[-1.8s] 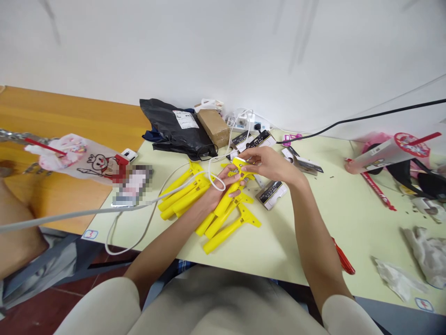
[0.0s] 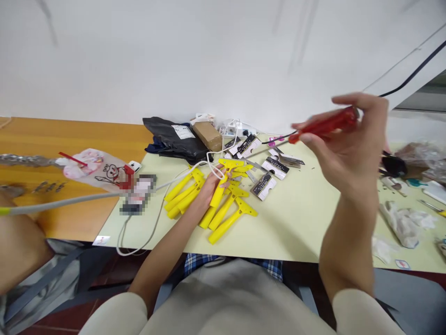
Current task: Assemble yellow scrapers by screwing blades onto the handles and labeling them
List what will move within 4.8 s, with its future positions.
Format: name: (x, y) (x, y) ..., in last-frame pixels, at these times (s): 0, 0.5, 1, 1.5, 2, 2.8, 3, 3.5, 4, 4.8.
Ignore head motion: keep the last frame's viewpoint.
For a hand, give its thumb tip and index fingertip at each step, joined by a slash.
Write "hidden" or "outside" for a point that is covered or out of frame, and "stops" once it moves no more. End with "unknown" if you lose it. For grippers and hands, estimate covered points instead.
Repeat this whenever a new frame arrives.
red-handled screwdriver: (307, 132) (262, 118) (252, 122) (241, 127) (240, 131) (243, 126) (241, 125) (239, 127) (242, 126) (242, 131)
right hand: (297, 145)/(333, 110) (258, 124)/(264, 91) (250, 129)/(252, 100) (248, 136)/(240, 110) (242, 139)/(242, 113) (243, 140)/(247, 110) (245, 140)/(245, 108) (244, 139)/(247, 107) (245, 137)/(246, 105) (243, 143)/(242, 115)

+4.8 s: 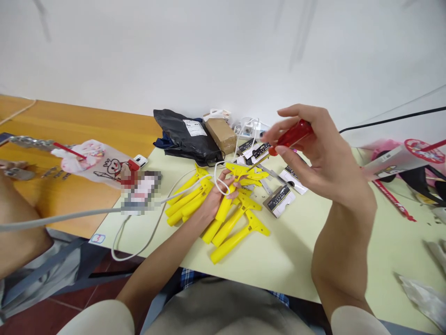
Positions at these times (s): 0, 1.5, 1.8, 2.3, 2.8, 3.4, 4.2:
red-handled screwdriver: (282, 143) (279, 145) (277, 142) (277, 144) (294, 146) (290, 145) (322, 134)
right hand: (271, 156)/(276, 116) (268, 161)/(280, 122) (269, 156)/(275, 113) (271, 158)/(274, 121) (277, 156)/(281, 130) (275, 160)/(284, 131) (261, 173)/(271, 149)

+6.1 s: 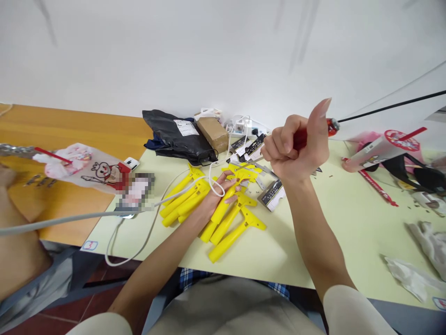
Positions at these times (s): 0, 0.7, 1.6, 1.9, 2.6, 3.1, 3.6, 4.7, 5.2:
red-handled screwdriver: (296, 140) (289, 144) (287, 145) (282, 145) (284, 144) (286, 143) (286, 142) (244, 140) (249, 136)
right hand: (353, 95)/(289, 147) (354, 97)/(288, 154) (319, 96)/(290, 155) (322, 94)/(281, 154) (322, 89)/(284, 150) (316, 97)/(289, 150) (334, 97)/(286, 149) (237, 149)/(237, 114) (243, 148)/(238, 120)

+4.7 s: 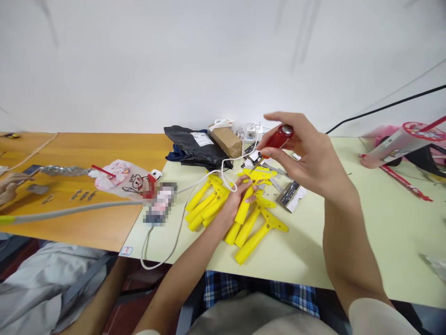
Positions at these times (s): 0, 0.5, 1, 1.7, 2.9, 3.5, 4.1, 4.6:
red-handled screwdriver: (272, 144) (275, 141) (282, 146) (285, 143) (287, 145) (279, 143) (277, 148) (278, 144)
right hand: (265, 153)/(264, 124) (269, 151)/(266, 129) (273, 154)/(262, 129) (279, 150)/(275, 116) (279, 158)/(277, 123) (272, 154)/(272, 117) (272, 156)/(267, 125) (268, 157)/(269, 122)

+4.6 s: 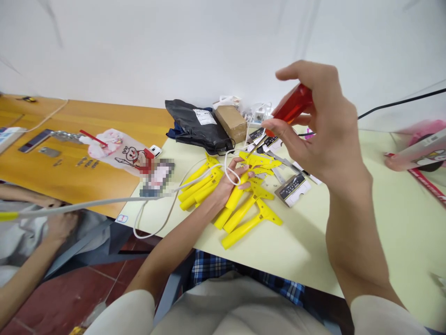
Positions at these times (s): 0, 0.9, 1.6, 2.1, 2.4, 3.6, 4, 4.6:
red-handled screwdriver: (280, 117) (274, 122) (273, 124) (279, 119) (281, 119) (270, 129) (267, 129) (262, 128)
right hand: (266, 135)/(272, 82) (266, 139)/(265, 82) (263, 139)/(257, 98) (266, 135)/(272, 87) (269, 135)/(270, 79) (261, 141)/(255, 98) (258, 143)/(253, 105) (250, 146)/(255, 110)

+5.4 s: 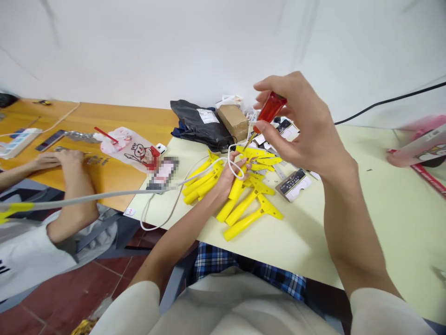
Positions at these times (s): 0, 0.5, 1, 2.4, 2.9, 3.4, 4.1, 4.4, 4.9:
red-handled screwdriver: (264, 116) (275, 108) hidden (315, 200) (323, 149) (317, 139) (320, 129) (321, 127) (346, 120)
yellow scraper: (240, 174) (243, 175) (248, 184) (267, 76) (263, 97) (270, 103) (287, 127) (281, 141) (292, 152)
black and white label sleeve: (293, 184) (293, 184) (293, 184) (304, 225) (297, 160) (292, 149) (288, 128) (287, 124) (303, 125)
left hand: (248, 160)/(240, 154) (252, 164)/(244, 156) (258, 179)/(256, 167) (260, 49)/(251, 49) (254, 65)/(249, 54) (275, 79)/(255, 69) (297, 110)/(281, 108) (280, 122)/(278, 115) (300, 124)/(299, 100)
right hand: (256, 130)/(254, 93) (265, 127)/(271, 78) unknown

